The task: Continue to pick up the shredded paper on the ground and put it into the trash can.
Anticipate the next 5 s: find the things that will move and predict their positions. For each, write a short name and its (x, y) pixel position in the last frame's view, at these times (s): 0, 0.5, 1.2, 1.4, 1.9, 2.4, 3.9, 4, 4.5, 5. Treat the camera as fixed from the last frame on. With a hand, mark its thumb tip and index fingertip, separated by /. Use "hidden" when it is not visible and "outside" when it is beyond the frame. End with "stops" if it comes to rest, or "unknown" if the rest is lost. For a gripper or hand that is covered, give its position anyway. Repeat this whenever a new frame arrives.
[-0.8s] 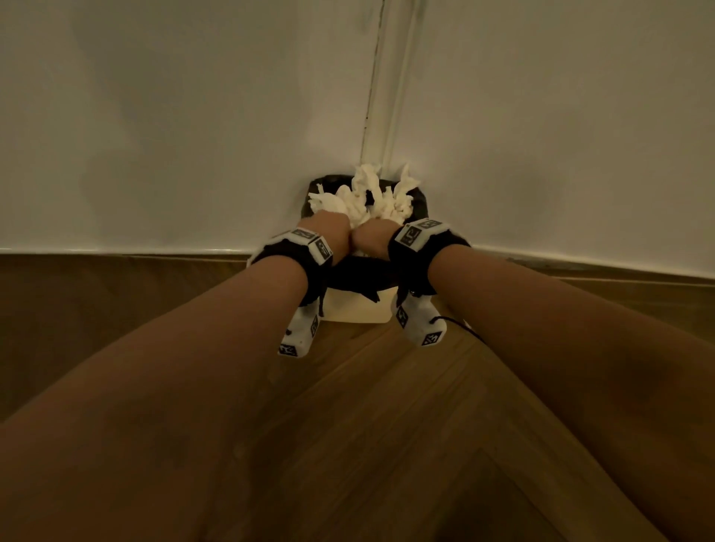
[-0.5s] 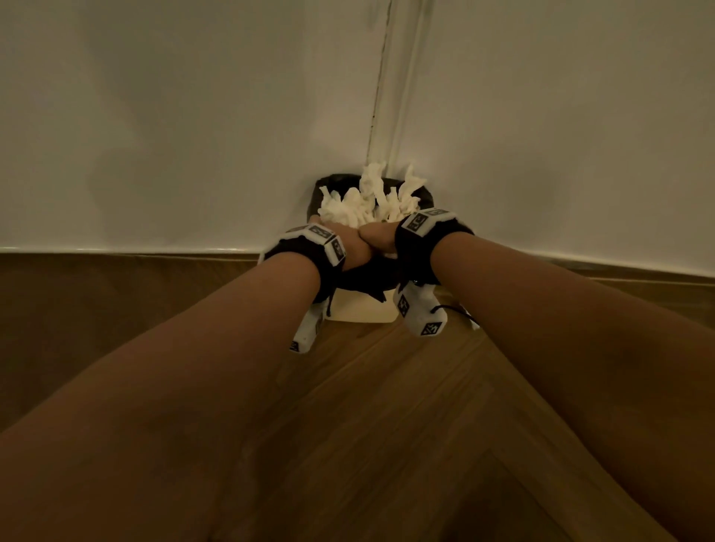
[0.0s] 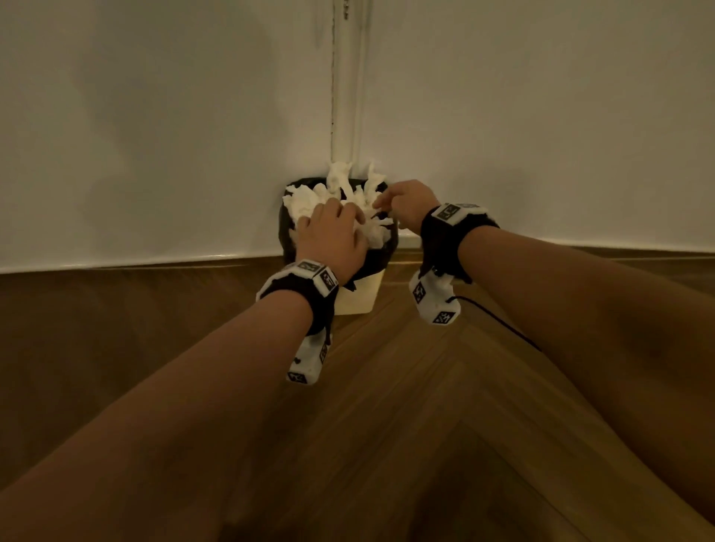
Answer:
small white paper scrap: hidden (448, 291) (436, 286) (430, 291) (442, 288) (423, 250) hidden hidden hidden hidden
bunch of shredded white paper: (337, 199) (337, 216) (337, 216) (337, 216) (337, 216) (337, 216) (326, 211) (326, 210) (326, 205) (325, 213)
left hand: (360, 230)/(359, 218) (436, 311)/(433, 297) (420, 338)/(413, 306) (422, 339)/(414, 307) (415, 321)/(398, 302) (373, 286)/(354, 293) (282, 260)/(262, 272) (276, 262)/(257, 272) (276, 275)/(266, 279) (295, 281)/(286, 284)
right hand: (398, 204)/(374, 208) (471, 275)/(465, 280) (427, 310)/(421, 287) (430, 301)/(426, 294) (440, 288)/(437, 283) (418, 234)/(418, 224) (313, 250)/(319, 231) (317, 244)/(328, 235) (321, 223)/(329, 224) (347, 205)/(355, 209)

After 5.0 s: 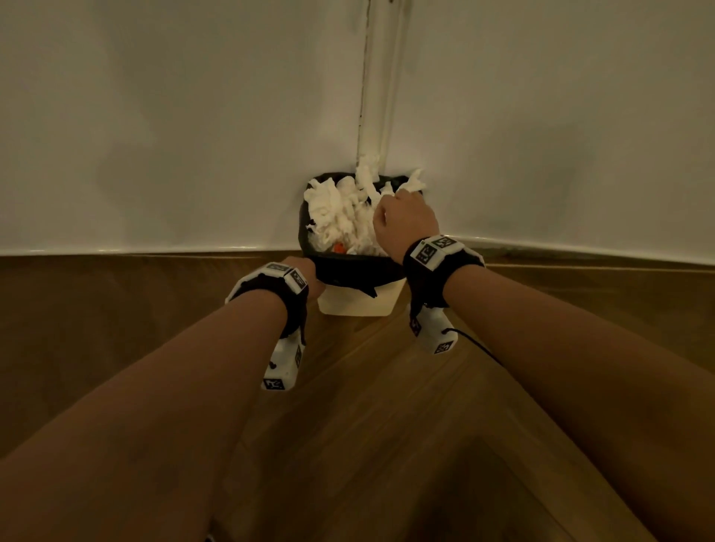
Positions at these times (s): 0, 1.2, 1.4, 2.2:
bunch of shredded white paper: (354, 212) (341, 222) (347, 223) (352, 217)
right hand: (379, 206)/(386, 209) (348, 208)/(356, 215) (356, 199)/(371, 208) (370, 239)/(373, 229)

